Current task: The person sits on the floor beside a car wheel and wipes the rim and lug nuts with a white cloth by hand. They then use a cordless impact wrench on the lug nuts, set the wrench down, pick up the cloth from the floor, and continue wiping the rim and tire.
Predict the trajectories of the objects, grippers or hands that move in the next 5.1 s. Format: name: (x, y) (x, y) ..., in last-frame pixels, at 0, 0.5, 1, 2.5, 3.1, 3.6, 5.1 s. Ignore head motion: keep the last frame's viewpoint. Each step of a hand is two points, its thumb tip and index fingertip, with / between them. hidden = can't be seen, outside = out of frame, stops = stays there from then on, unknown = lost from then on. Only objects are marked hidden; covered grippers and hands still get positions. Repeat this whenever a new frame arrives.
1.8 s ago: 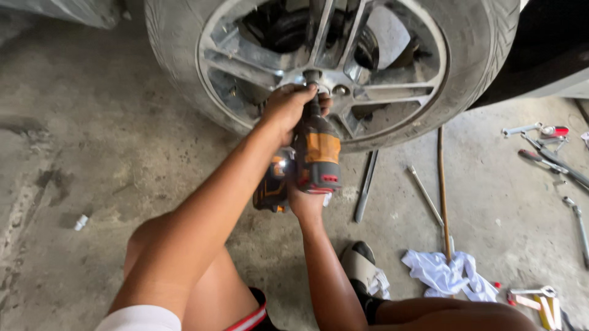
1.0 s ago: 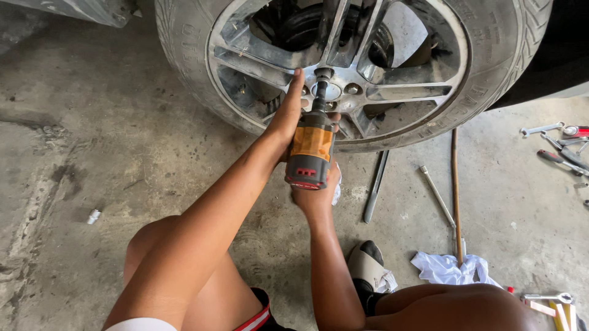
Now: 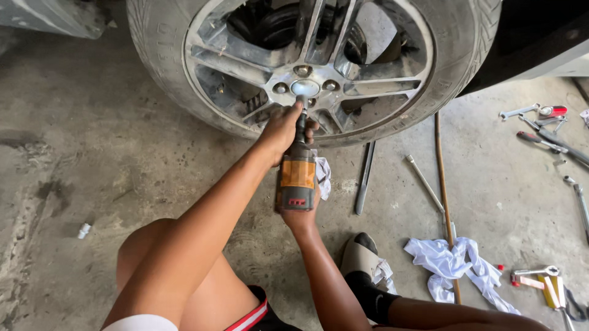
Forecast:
orange and black cordless impact wrench: (297, 173) (304, 173) (303, 167) (305, 183) (327, 157) (329, 153) (283, 159)
left hand: (300, 104)/(306, 118) (306, 111)/(310, 121) (302, 106)/(309, 121) (311, 116)/(316, 125) (324, 98)/(336, 103) (312, 93)/(337, 108) (282, 95)/(287, 106)
right hand: (282, 184)/(288, 170) (285, 188)/(291, 175) (289, 185)/(292, 177) (288, 187)/(299, 170) (307, 173)/(316, 162) (317, 177)/(324, 166) (258, 169)/(262, 161)

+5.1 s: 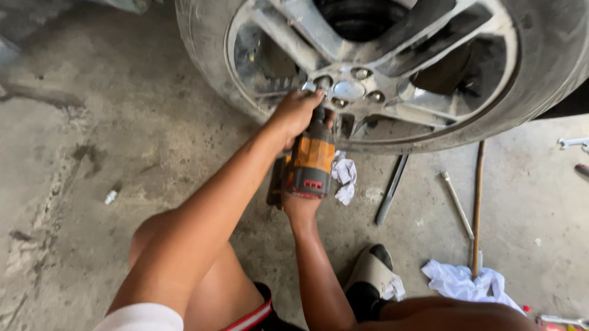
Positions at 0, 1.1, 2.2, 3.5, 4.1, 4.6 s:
orange and black cordless impact wrench: (311, 158) (306, 149) (344, 147) (362, 164) (319, 159) (310, 162)
left hand: (321, 90)/(324, 103) (302, 81)/(326, 109) (356, 82)/(372, 97) (355, 83)/(374, 106) (323, 93)/(336, 112) (312, 83)/(328, 108)
right hand: (284, 165)/(288, 157) (289, 163)/(304, 149) (321, 172)/(332, 162) (352, 180)/(361, 158) (308, 177)/(311, 165) (303, 177)/(319, 158)

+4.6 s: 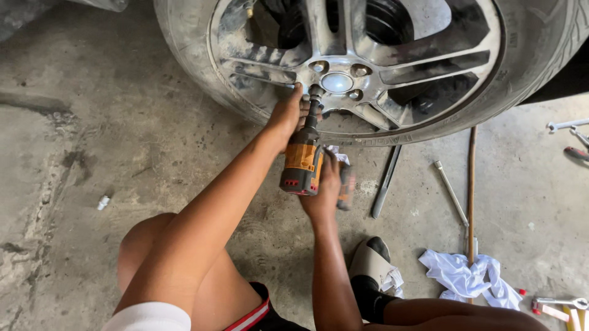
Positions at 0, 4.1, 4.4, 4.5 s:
orange and black cordless impact wrench: (304, 158) hidden (97, 197) (97, 197)
crumpled white wiping cloth: (338, 155) (316, 163) (338, 156) (345, 150)
left hand: (302, 77)/(319, 103) (233, 118)/(240, 126) (234, 132)/(249, 140) (242, 132)/(268, 144)
right hand: (297, 174)/(313, 153) (272, 156)/(277, 156) (289, 158)/(296, 138) (271, 171)/(285, 143)

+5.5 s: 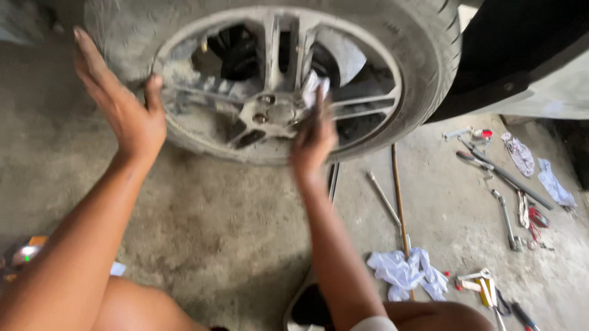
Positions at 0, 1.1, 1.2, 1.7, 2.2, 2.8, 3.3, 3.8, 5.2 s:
crumpled white wiping cloth: (316, 90) (316, 70) (314, 58) (352, 78) (372, 61) (309, 44) (400, 91) (291, 146) (351, 125)
left hand: (155, 87)/(84, 49) (157, 77)/(83, 45) (158, 76)/(83, 44) (162, 82)/(89, 55) (165, 79)/(93, 49) (164, 78)/(95, 45) (150, 82)/(92, 48) (255, 140)/(258, 135) (353, 132)/(354, 116)
right hand: (331, 115)/(340, 86) (318, 89)/(322, 76) (306, 61)/(305, 48) (364, 87)/(357, 70) (387, 53)/(379, 30) (349, 47)/(340, 30) (419, 85)/(412, 65) (303, 154)/(295, 134) (443, 82)/(443, 62)

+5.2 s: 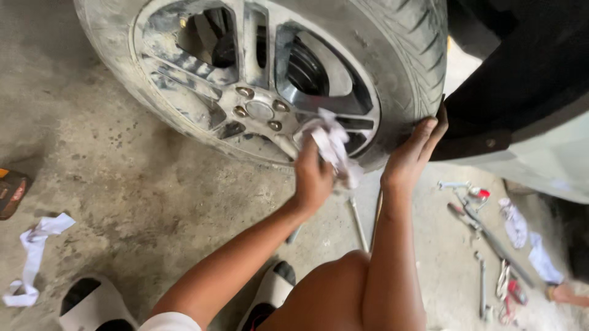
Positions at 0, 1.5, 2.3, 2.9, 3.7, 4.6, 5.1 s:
crumpled white wiping cloth: (329, 145) (330, 127) (258, 46) (257, 67) (255, 114) (246, 88) (240, 44)
left hand: (331, 152)/(334, 137) (319, 133)/(328, 120) (282, 44)/(253, 22) (268, 39)/(248, 47) (251, 110)/(247, 97) (252, 89)/(238, 58) (248, 45)/(249, 34)
right hand: (430, 127)/(438, 109) (427, 128)/(442, 107) (429, 133)/(449, 114) (418, 128)/(451, 112) (409, 123)/(451, 109) (457, 122)/(453, 93) outside

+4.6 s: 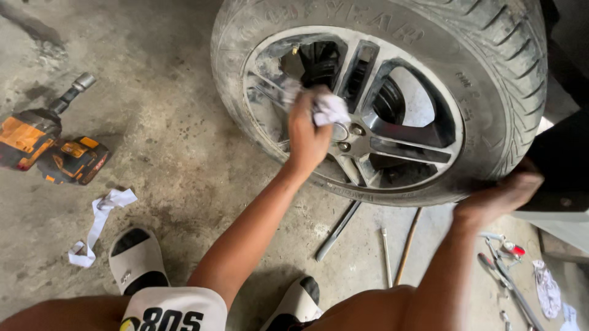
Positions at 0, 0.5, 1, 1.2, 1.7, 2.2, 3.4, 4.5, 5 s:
crumpled white wiping cloth: (324, 107) (329, 68) (348, 68) (337, 78) (308, 79) (308, 84) (398, 81) (276, 62) (225, 109)
left hand: (329, 109)/(325, 80) (336, 70)/(338, 60) (356, 76)/(352, 60) (327, 91)/(336, 63) (308, 89)/(315, 76) (316, 84)/(323, 68) (396, 120)/(393, 80) (322, 52)/(302, 61) (260, 78)/(272, 84)
right hand: (533, 174)/(527, 145) (534, 15)/(547, 29) outside (393, 149)/(412, 128) (364, 138)/(390, 135) (368, 127)/(393, 135) (484, 144)/(480, 153) (470, 155)/(468, 165) (467, 153)/(466, 165)

